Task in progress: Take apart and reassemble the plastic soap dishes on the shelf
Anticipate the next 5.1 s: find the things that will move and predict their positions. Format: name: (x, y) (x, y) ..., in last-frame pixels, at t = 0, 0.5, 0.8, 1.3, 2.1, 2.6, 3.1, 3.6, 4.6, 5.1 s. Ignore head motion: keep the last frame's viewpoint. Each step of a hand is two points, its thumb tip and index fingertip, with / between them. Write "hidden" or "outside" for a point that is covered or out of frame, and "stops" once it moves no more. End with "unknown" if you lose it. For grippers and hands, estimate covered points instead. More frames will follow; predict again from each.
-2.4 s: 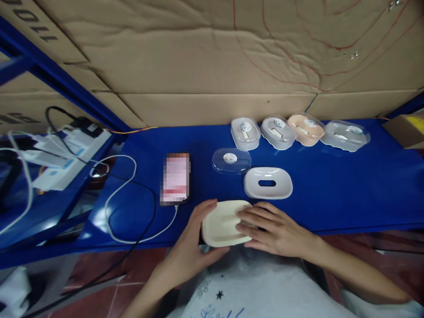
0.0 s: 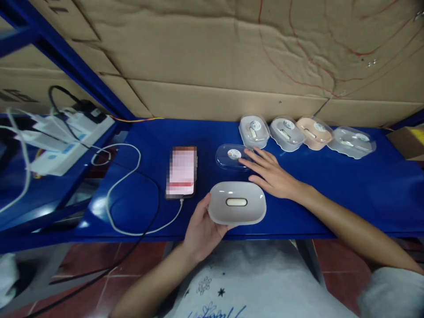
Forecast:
cream soap dish base: (237, 203) (239, 205) (233, 204) (236, 204) (223, 145) (221, 139) stops
grey slotted soap dish insert: (237, 203) (239, 205) (234, 204) (236, 204) (221, 143) (221, 138) stops
clear soap dish lid: (234, 157) (258, 170) (237, 200) (237, 198) (221, 139) (221, 135) stops
cream soap dish base: (254, 133) (254, 133) (254, 133) (254, 133) (254, 133) (258, 146) (264, 160) (238, 212) (232, 222) (240, 217)
grey slotted soap dish insert: (254, 133) (254, 133) (254, 133) (254, 133) (254, 133) (254, 133) (261, 159) (237, 213) (237, 199) (251, 171)
clear soap dish lid: (254, 130) (254, 130) (254, 130) (254, 130) (254, 130) (254, 130) (261, 155) (249, 193) (264, 147) (264, 147)
left hand: (213, 192)/(227, 190) (215, 193)/(234, 192) (213, 193)/(233, 191) (213, 195)/(232, 192) (210, 190)/(233, 182) (217, 195)/(237, 193) (223, 199)/(239, 196) (215, 189)/(238, 188) (212, 188)/(236, 188) (222, 193)/(242, 199)
right hand: (251, 179)/(241, 163) (257, 192)/(251, 163) (245, 229)/(233, 199) (246, 227)/(234, 191) (221, 159)/(221, 133) (218, 145)/(222, 119) (258, 174)/(262, 157) (258, 220)/(246, 189) (248, 215)/(237, 185) (251, 188)/(247, 164)

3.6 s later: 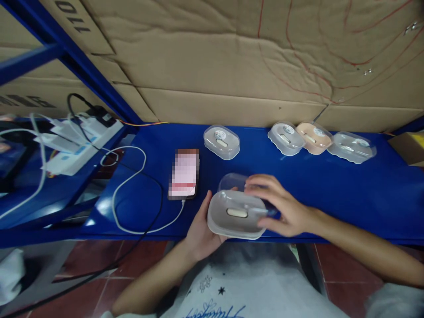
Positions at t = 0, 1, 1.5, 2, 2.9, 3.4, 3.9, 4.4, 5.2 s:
cream soap dish base: (237, 214) (230, 224) (239, 219) (237, 215) (234, 210) (235, 210) (237, 214) (238, 210) (233, 207)
grey slotted soap dish insert: (236, 215) (235, 201) (250, 174) (251, 174) (234, 210) (234, 211) (238, 215) (238, 211) (235, 208)
clear soap dish lid: (246, 194) (262, 151) (262, 151) (262, 151) (262, 151) (262, 151) (258, 153) (251, 182) (236, 204)
left hand: (215, 191)/(237, 191) (212, 190)/(235, 191) (221, 195)/(241, 201) (217, 194)/(240, 194) (212, 196)/(229, 195) (216, 194)/(231, 197) (215, 196)/(233, 199) (215, 193)/(240, 198) (211, 193)/(236, 195)
right hand: (256, 222)/(243, 190) (246, 217)/(235, 187) (250, 191)/(246, 167) (254, 192)/(251, 167) (245, 233)/(232, 205) (245, 234)/(230, 215) (260, 172)/(258, 151) (257, 203)/(249, 172) (248, 234)/(233, 202)

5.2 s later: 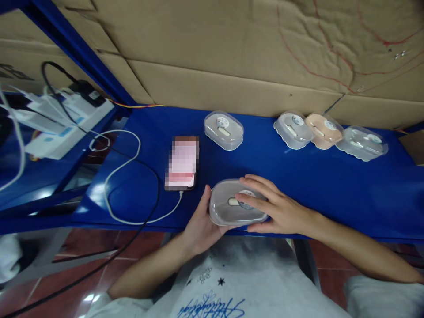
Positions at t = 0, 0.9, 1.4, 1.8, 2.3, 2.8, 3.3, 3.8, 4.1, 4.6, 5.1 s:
cream soap dish base: (235, 202) (238, 203) (236, 164) (229, 145) (224, 141) stops
grey slotted soap dish insert: (237, 203) (238, 204) (236, 164) (228, 144) (223, 140) stops
clear soap dish lid: (238, 200) (240, 202) (237, 160) (228, 141) (224, 137) stops
cream soap dish base: (292, 132) (292, 132) (292, 132) (292, 132) (292, 132) (288, 135) (274, 165) (265, 185) (267, 181) (263, 184) (264, 193)
grey slotted soap dish insert: (293, 130) (293, 130) (293, 130) (293, 130) (293, 130) (287, 133) (274, 163) (265, 178) (266, 176) (274, 167) (281, 173)
clear soap dish lid: (293, 127) (293, 127) (293, 127) (293, 127) (293, 127) (288, 130) (276, 159) (269, 174) (270, 172) (287, 146) (293, 140)
left hand: (212, 185)/(238, 189) (211, 192)/(238, 191) (211, 186)/(231, 177) (221, 194)/(237, 182) (227, 200)/(243, 193) (235, 197)/(251, 196) (237, 157)/(251, 171) (239, 158)/(259, 169) (241, 159)/(262, 168) (240, 163)/(256, 169) (252, 172)/(251, 173)
right hand: (248, 229)/(235, 197) (253, 226)/(243, 189) (241, 184)/(237, 149) (233, 161)/(229, 133) (231, 158)/(225, 124) (283, 144)/(287, 125) (273, 182)/(277, 163) (264, 199)/(268, 177) (266, 196)/(272, 174) (282, 158)/(287, 145) (291, 153)/(286, 142)

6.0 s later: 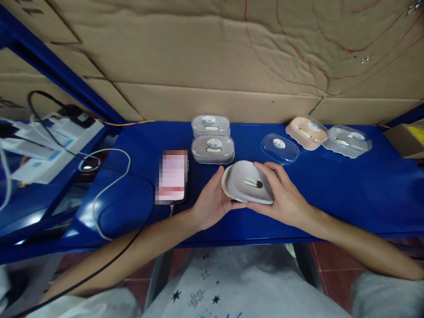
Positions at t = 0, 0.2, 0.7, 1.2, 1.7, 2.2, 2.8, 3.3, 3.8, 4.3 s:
cream soap dish base: (246, 184) (248, 184) (244, 184) (243, 183) (244, 186) (244, 186) (258, 158) (253, 132) stops
grey slotted soap dish insert: (249, 183) (246, 183) (244, 184) (244, 183) (245, 186) (244, 185) (257, 155) (254, 131) stops
clear soap dish lid: (279, 148) (279, 148) (276, 148) (259, 176) (248, 184) (245, 182) (258, 152) (254, 128) stops
cream soap dish base: hidden hidden hidden hidden hidden hidden hidden hidden (289, 157) (246, 195)
peach slotted soap dish insert: (307, 133) (307, 133) (307, 133) (307, 133) (307, 133) (307, 133) (307, 133) (307, 133) (287, 155) (244, 194)
clear soap dish lid: (309, 131) (309, 131) (309, 131) (309, 131) (309, 131) (309, 131) (309, 131) (309, 131) (290, 153) (253, 170)
left hand: (226, 165)/(246, 168) (228, 167)/(247, 170) (232, 173)/(237, 170) (226, 165)/(244, 168) (233, 173)/(243, 170) (231, 170)/(243, 170) (231, 169)/(241, 165) (243, 184)/(248, 183) (243, 182)/(251, 187) (226, 171)/(243, 178)
right hand: (248, 205)/(255, 163) (244, 206)/(252, 163) (271, 165)/(278, 135) (261, 200)/(258, 159) (252, 210)/(249, 172) (249, 207)/(248, 173) (261, 174)/(260, 143) (269, 136)/(272, 114) (280, 166)/(287, 142) (255, 195)/(247, 163)

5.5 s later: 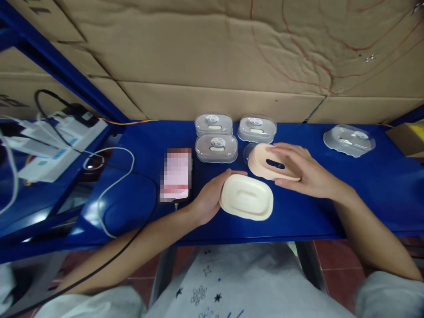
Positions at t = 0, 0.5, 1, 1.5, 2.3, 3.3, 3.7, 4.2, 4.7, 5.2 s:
cream soap dish base: (246, 197) (253, 207) (250, 214) (242, 221) (232, 177) (229, 193) (245, 190) (244, 189) (247, 193) (243, 185)
peach slotted soap dish insert: (273, 163) (284, 178) (263, 177) (263, 177) (269, 179) (263, 181) (247, 191) (245, 189) (248, 192) (244, 184)
clear soap dish lid: (247, 155) (247, 155) (247, 155) (247, 155) (247, 155) (247, 155) (247, 155) (256, 152) (258, 155) (249, 173)
left hand: (233, 170)/(246, 175) (252, 204)/(253, 197) (245, 203)/(251, 196) (230, 169)/(240, 176) (203, 151)/(234, 155) (220, 159)/(245, 169) (231, 167)/(248, 169) (237, 173)/(242, 173) (232, 166)/(247, 177) (224, 160)/(242, 168)
right hand: (273, 185)/(268, 151) (287, 196)/(274, 165) (261, 222)/(248, 184) (250, 244)/(251, 238) (265, 203)/(258, 177) (270, 201)/(267, 195) (252, 214)/(245, 212) (266, 167)/(262, 148) (263, 169)/(264, 150) (262, 193)/(261, 166)

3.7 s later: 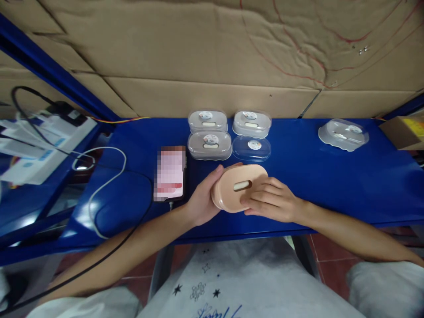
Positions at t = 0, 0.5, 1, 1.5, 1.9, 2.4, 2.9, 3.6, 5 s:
cream soap dish base: (240, 186) (238, 185) (242, 189) (238, 181) (236, 178) (236, 177) (239, 173) (237, 181) (252, 148)
peach slotted soap dish insert: (240, 187) (239, 185) (243, 188) (238, 180) (237, 177) (237, 176) (238, 175) (238, 180) (252, 147)
clear soap dish lid: (252, 148) (251, 148) (253, 151) (243, 169) (239, 173) (239, 174) (244, 181) (239, 178) (253, 143)
left hand: (224, 163)/(242, 165) (231, 169)/(237, 169) (226, 162)/(242, 173) (218, 157)/(236, 164) (213, 152)/(236, 160) (217, 156)/(235, 157) (242, 191)/(237, 163) (222, 161)/(230, 161) (218, 161)/(233, 164)
right hand: (247, 209)/(240, 208) (261, 163)/(257, 144) (258, 165)/(259, 146) (256, 188)/(255, 161) (251, 197)/(249, 166) (252, 198)/(249, 166) (257, 190)/(257, 157) (251, 206)/(246, 163) (262, 168)/(261, 138)

